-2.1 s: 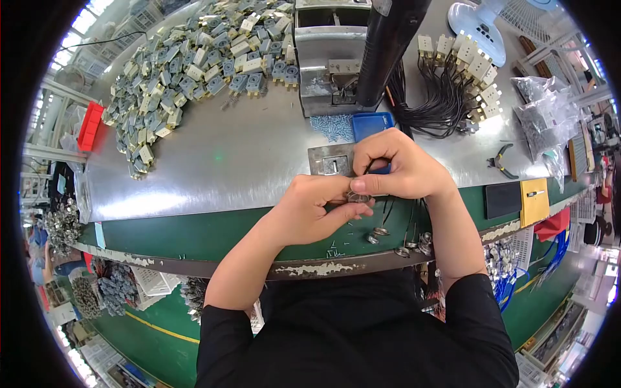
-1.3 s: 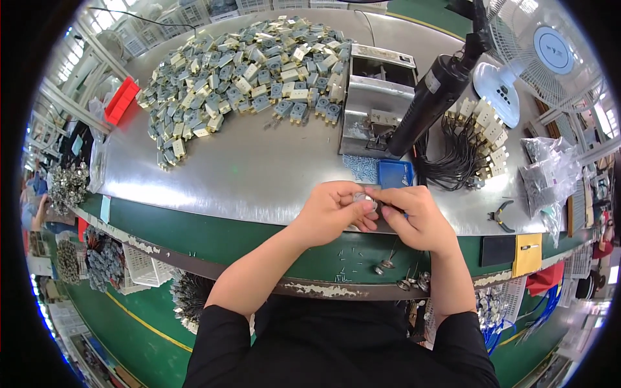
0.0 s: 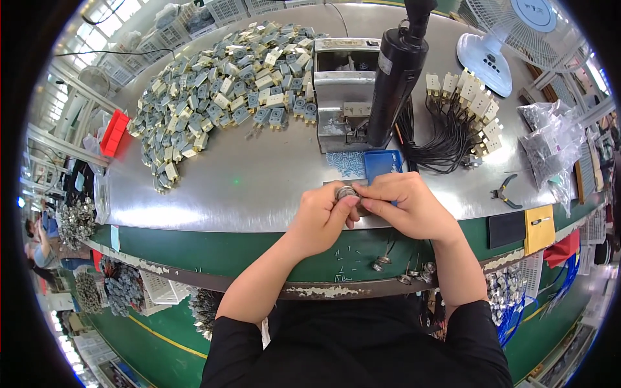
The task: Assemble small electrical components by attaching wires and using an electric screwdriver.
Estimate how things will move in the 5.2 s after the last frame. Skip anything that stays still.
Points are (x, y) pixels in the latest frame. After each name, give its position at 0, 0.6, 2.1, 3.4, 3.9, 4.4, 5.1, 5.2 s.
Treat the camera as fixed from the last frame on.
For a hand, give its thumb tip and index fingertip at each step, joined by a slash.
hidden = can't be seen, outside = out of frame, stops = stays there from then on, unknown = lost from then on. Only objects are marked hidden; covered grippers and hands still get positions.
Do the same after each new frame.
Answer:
round metal sensor cap with black wire: (346, 195) (378, 182) (388, 163) (402, 156) (414, 165) (405, 167) (388, 175) (386, 174)
grey and cream switch block with brass terminals: hidden hidden (284, 210) (348, 197) stops
small coil spring: hidden hidden hidden hidden hidden (259, 141) (362, 191) (363, 191)
left hand: (354, 195)/(356, 203) (304, 179)/(308, 179) (276, 220)/(284, 171) (345, 205)/(345, 189) (262, 135)/(259, 123) (264, 141)/(261, 131) (354, 197)/(354, 188) (355, 200)/(356, 190)
right hand: (365, 204)/(354, 190) (389, 204)/(383, 174) (396, 166)/(395, 163) (393, 168)/(396, 162) (400, 171)/(395, 168) (400, 173)/(395, 171) (370, 204)/(371, 187) (371, 200)/(373, 186)

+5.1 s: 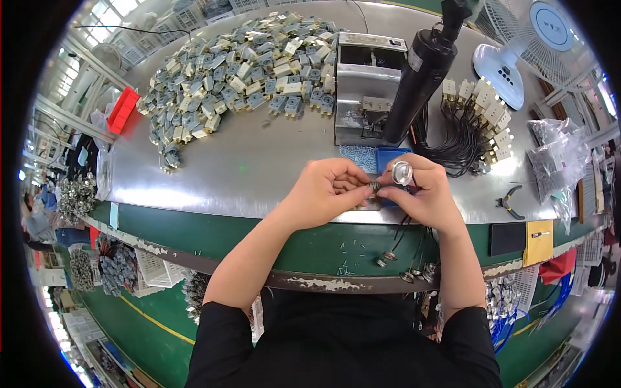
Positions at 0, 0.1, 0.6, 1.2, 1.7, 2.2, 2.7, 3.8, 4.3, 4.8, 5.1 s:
round metal sensor cap with black wire: (402, 173) (400, 172) (373, 169) (389, 166) (397, 156) (369, 173) (359, 190) stops
left hand: (366, 192)/(367, 183) (367, 194)/(368, 185) (320, 162)/(327, 153) (353, 189)/(357, 179) (361, 198)/(363, 186) (358, 205)/(360, 182) (362, 198)/(360, 180) (362, 203)/(365, 186) stops
right hand: (382, 199)/(384, 183) (383, 196)/(386, 182) (378, 179)/(378, 167) (392, 191)/(385, 183) (411, 180)/(405, 167) (392, 177)/(383, 169) (382, 187)/(377, 181) (389, 188)/(378, 183) (389, 172)/(381, 166) (383, 190)/(379, 184) (379, 184)/(375, 175)

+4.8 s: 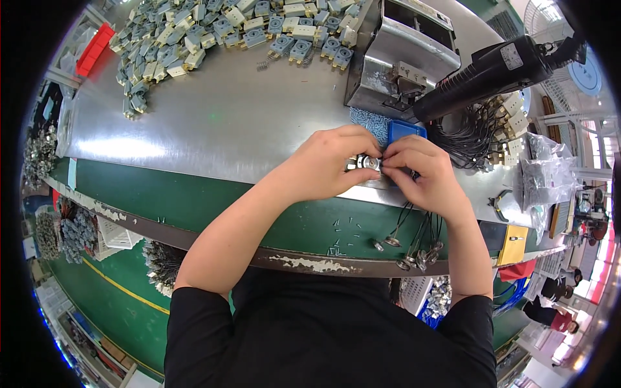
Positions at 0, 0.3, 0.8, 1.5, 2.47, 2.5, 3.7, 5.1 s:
black electric screwdriver: (482, 78) (482, 78) (482, 78) (482, 78) (501, 56) (500, 55) (495, 97) (477, 112)
right hand: (394, 168)/(392, 161) (392, 161)/(390, 150) (387, 162)/(388, 155) (390, 161)/(410, 164) (558, 92)/(494, 19) (557, 91)/(493, 18) (565, 131)/(467, 36) (551, 157)/(451, 53)

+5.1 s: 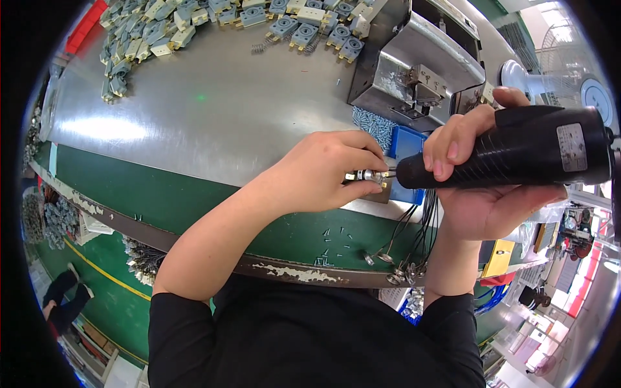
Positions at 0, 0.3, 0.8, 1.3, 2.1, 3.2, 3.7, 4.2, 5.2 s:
black electric screwdriver: (509, 147) (506, 152) (508, 161) (511, 158) (514, 153) (514, 120) (510, 119) (523, 144) (508, 153)
right hand: (573, 214)/(491, 71) (572, 219)/(492, 69) (572, 221)/(492, 74) (569, 230)/(492, 79) (579, 250)/(508, 76) (585, 201)/(483, 47) (574, 197)/(479, 55) (588, 211)/(517, 68) (566, 218)/(497, 92)

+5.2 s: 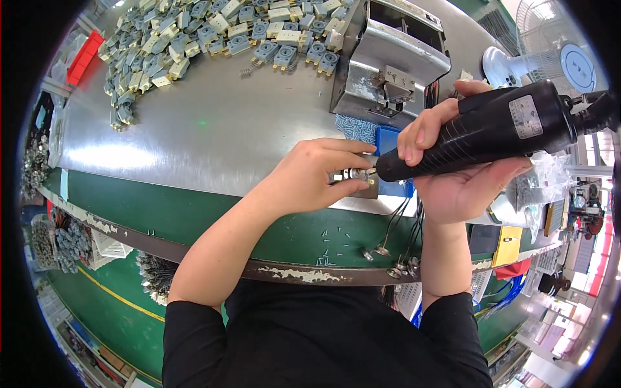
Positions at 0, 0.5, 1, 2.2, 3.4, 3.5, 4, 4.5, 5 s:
black electric screwdriver: (480, 130) (476, 135) (471, 146) hidden (490, 73) (489, 87) (444, 102) (446, 132) (436, 139)
right hand: (544, 175)/(451, 74) (539, 189)/(437, 89) (530, 201)/(434, 102) unknown

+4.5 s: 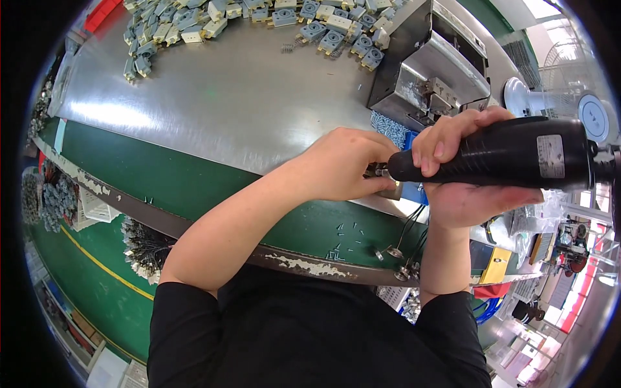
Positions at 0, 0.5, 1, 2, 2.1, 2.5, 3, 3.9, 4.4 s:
round metal sensor cap with black wire: (383, 171) (378, 171) (386, 173) (386, 192) (378, 184) hidden hidden hidden hidden
grey and cream switch block with brass terminals: (376, 172) (372, 172) (381, 174) (378, 192) (367, 183) (533, 147) (526, 138) stops
black electric screwdriver: (495, 154) (490, 159) (526, 131) (514, 112) stops
round metal sensor cap with black wire: (378, 255) (378, 255) (378, 255) (378, 255) (378, 255) (378, 255) (378, 255) (349, 198) (351, 190)
left hand: (389, 187)/(391, 168) (388, 188)/(390, 169) (386, 189)/(395, 167) (384, 200)/(387, 187) (380, 194)/(379, 174) (376, 223)/(388, 206) (373, 226)/(383, 212) (391, 240)/(396, 185) (377, 209)/(375, 192)
right hand: (548, 216)/(475, 100) (532, 230)/(457, 111) (579, 188)/(527, 70) (399, 216)/(405, 184) (386, 213)/(396, 181) (518, 151)/(534, 146) (456, 189)/(455, 192) (404, 187)/(408, 182) (397, 202)/(397, 196)

